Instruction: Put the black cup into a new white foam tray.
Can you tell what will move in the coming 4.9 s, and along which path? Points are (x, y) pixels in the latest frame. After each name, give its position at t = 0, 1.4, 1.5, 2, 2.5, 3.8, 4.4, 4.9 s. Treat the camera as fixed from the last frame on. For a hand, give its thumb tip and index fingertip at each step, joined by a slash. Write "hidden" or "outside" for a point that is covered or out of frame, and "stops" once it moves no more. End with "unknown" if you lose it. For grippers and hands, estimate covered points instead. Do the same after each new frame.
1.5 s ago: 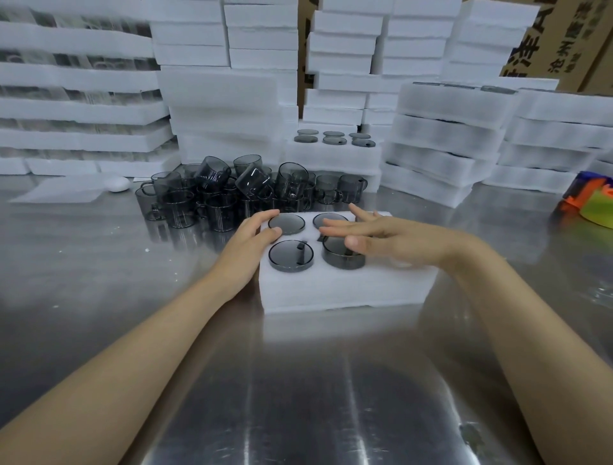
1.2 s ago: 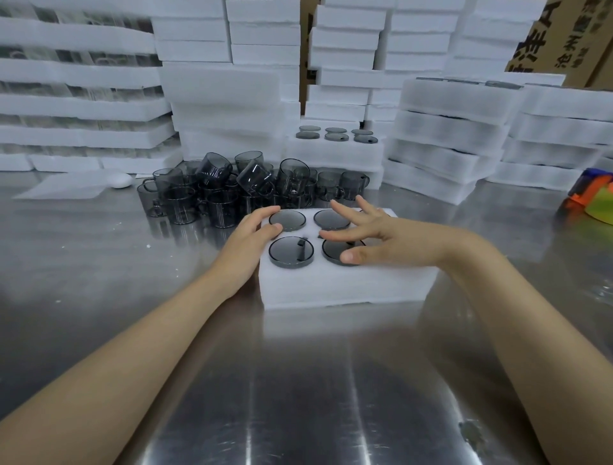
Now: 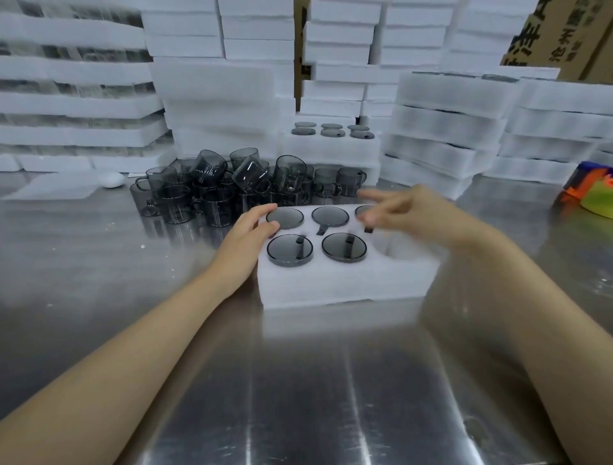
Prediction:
smoky black glass cup: (350, 181) (407, 191) (417, 195) (398, 186) (389, 215) (396, 236) (396, 241) (396, 241)
right hand: (360, 223)/(354, 220) (419, 182)/(417, 190) (428, 182)/(425, 189) (401, 198)/(397, 158) (381, 222)/(375, 189) (394, 250)/(368, 220) (405, 172)/(389, 155) (388, 177)/(392, 158)

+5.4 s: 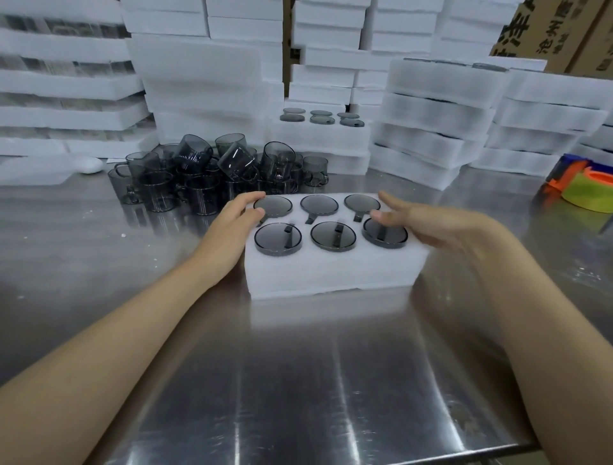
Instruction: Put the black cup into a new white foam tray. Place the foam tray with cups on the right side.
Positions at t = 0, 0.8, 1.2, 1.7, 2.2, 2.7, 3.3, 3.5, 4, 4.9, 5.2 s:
white foam tray: (333, 249) (308, 196) (303, 190) (303, 189) (303, 189) (303, 187) (300, 188) (293, 189) (341, 86) (318, 99) (318, 99)
white foam tray: (194, 59) (194, 59) (194, 59) (194, 59) (194, 59) (194, 59) (194, 59) (194, 59) (194, 59) (194, 59) (191, 11)
smoky black glass cup: (333, 236) (311, 227) (305, 217) (308, 213) (309, 216) (308, 213) (304, 206) (299, 206) (352, 71) hidden hidden
smoky black glass cup: (385, 232) (361, 227) (355, 215) (356, 211) (356, 213) (355, 209) (355, 198) hidden hidden hidden (354, 93)
left hand: (261, 207)/(270, 190) (242, 177)/(223, 128) (240, 189)/(249, 178) (281, 217)/(258, 186) (290, 221)/(253, 175) (291, 218)/(256, 177) (245, 186)/(247, 184) (230, 182)/(234, 178) (268, 201)/(280, 204) (262, 217)/(270, 217) (251, 214)/(257, 201)
right hand: (365, 212)/(373, 187) (366, 186)/(374, 177) (360, 203)/(357, 174) (335, 208)/(343, 183) (332, 212)/(347, 177) (318, 216)/(370, 159) (307, 259)/(305, 220) (325, 245)/(311, 218) (367, 110)/(364, 81) (231, 77)/(229, 41) (221, 44)/(233, 18)

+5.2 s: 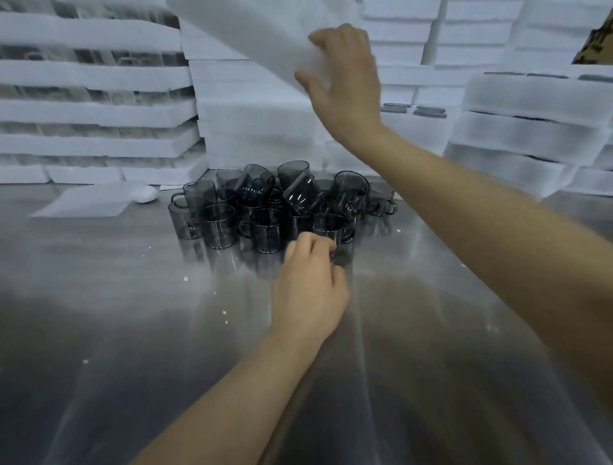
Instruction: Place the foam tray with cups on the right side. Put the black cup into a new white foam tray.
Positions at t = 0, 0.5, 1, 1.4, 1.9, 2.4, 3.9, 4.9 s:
white foam tray: (273, 34) (419, 303) (401, 300) (409, 295) (416, 297) (415, 307) (468, 340) (468, 340)
smoky black glass cup: (379, 198) (379, 198) (379, 198) (379, 198) (407, 197) (491, 187) (367, 250) (356, 241)
left hand: (329, 258)/(334, 240) (273, 240)/(285, 234) (305, 246)/(317, 225) (309, 254)/(327, 228) (309, 255)/(331, 236) (312, 254)/(331, 235) (363, 238)/(356, 207) (296, 221)/(313, 209)
right hand: (303, 68)/(316, 39) (525, 299)/(483, 289) (479, 213)/(460, 216) (395, 207)/(392, 185) (409, 203)/(412, 201) (475, 205)/(508, 205) (400, 255)/(387, 253) (367, 262)/(354, 224)

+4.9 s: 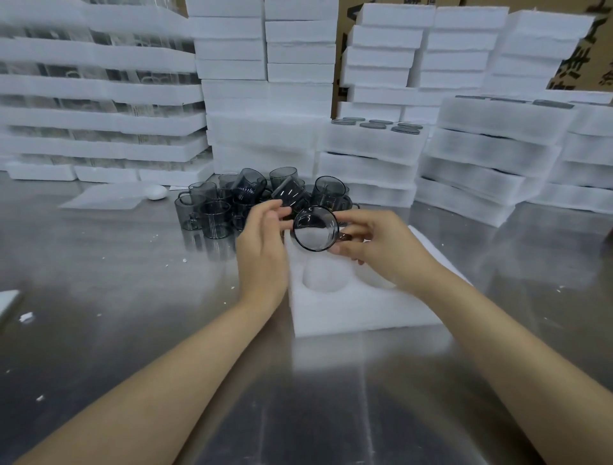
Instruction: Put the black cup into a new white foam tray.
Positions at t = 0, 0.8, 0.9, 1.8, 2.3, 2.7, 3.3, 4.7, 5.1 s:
white foam tray: (369, 283) (369, 283) (369, 283) (367, 269) (370, 271) stops
smoky black glass cup: (329, 192) (329, 192) (329, 192) (327, 192) (344, 166) (328, 188) (330, 195) (356, 218) (356, 222)
left hand: (270, 210)/(286, 202) (277, 221)/(295, 210) (280, 222)/(298, 210) (287, 224)/(307, 225) (290, 229)/(310, 221) (303, 240)/(309, 204) (308, 245)/(306, 200) (303, 252)/(323, 222) (302, 251)/(325, 228)
right hand: (329, 248)/(318, 216) (327, 238)/(326, 204) (327, 238)/(322, 214) (327, 198)/(326, 183) (346, 188)/(345, 185) (338, 214)/(334, 201) (334, 221)/(339, 166) (354, 214)/(359, 195) (363, 202)/(356, 189)

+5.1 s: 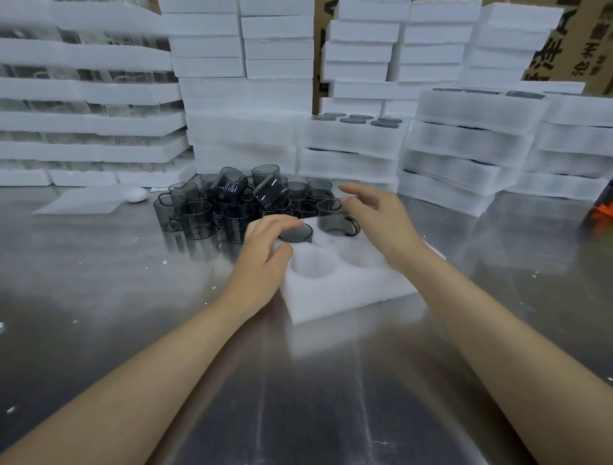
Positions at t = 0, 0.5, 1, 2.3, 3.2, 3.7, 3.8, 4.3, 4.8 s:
white foam tray: (352, 267) (352, 266) (352, 266) (348, 272) (331, 279) (328, 277) (329, 277) (333, 276) (335, 275)
smoky black glass cup: (336, 217) (336, 218) (336, 218) (330, 229) (317, 233) stops
smoky black glass cup: (270, 190) (270, 190) (270, 190) (270, 190) (270, 190) (298, 167) (315, 172) (333, 180) (337, 182)
left hand: (282, 248)/(304, 224) (282, 248)/(307, 231) (283, 247)/(307, 235) (262, 240)/(273, 209) (249, 232)/(263, 214) (256, 238)/(272, 214) (256, 244)/(274, 213) (254, 243)/(258, 202) (261, 244)/(276, 214)
right hand: (341, 197)/(334, 184) (342, 209)/(339, 214) (356, 223)/(338, 210) (343, 238)/(330, 221) (276, 216)/(270, 205) (299, 181)/(292, 182) (326, 193)/(314, 191) (352, 204)/(347, 162) (352, 204)/(347, 163)

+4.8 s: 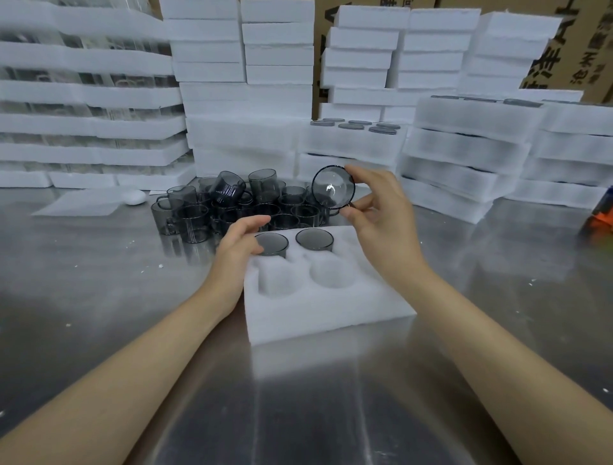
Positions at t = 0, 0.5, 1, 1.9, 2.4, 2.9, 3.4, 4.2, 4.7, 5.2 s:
white foam tray: (329, 281) (332, 280) (332, 281) (334, 280) (326, 272) (326, 272) (312, 280) (322, 274) stops
smoky black glass cup: (332, 188) (363, 215) (358, 221) (356, 231) (352, 232) (356, 231) (356, 231) (356, 231) hidden hidden
smoky black glass cup: (263, 184) (263, 184) (263, 184) (263, 184) (263, 184) (263, 184) (259, 185) (295, 192) (294, 205) (284, 209)
left hand: (257, 249)/(273, 219) (262, 249)/(277, 220) (263, 249)/(279, 222) (264, 249)/(281, 222) (259, 246)/(259, 207) (258, 241)/(267, 216) (258, 243)/(268, 217) (257, 240)/(257, 204) (259, 247)/(264, 203) (258, 246)/(256, 205)
right hand: (348, 210)/(343, 170) (370, 207)/(370, 203) (362, 215)/(364, 220) (363, 234)/(354, 215) (357, 236)/(348, 215) (357, 228)/(350, 199) (271, 190)/(261, 165) (320, 209)/(311, 201) (298, 228)/(308, 174) (278, 231)/(291, 186)

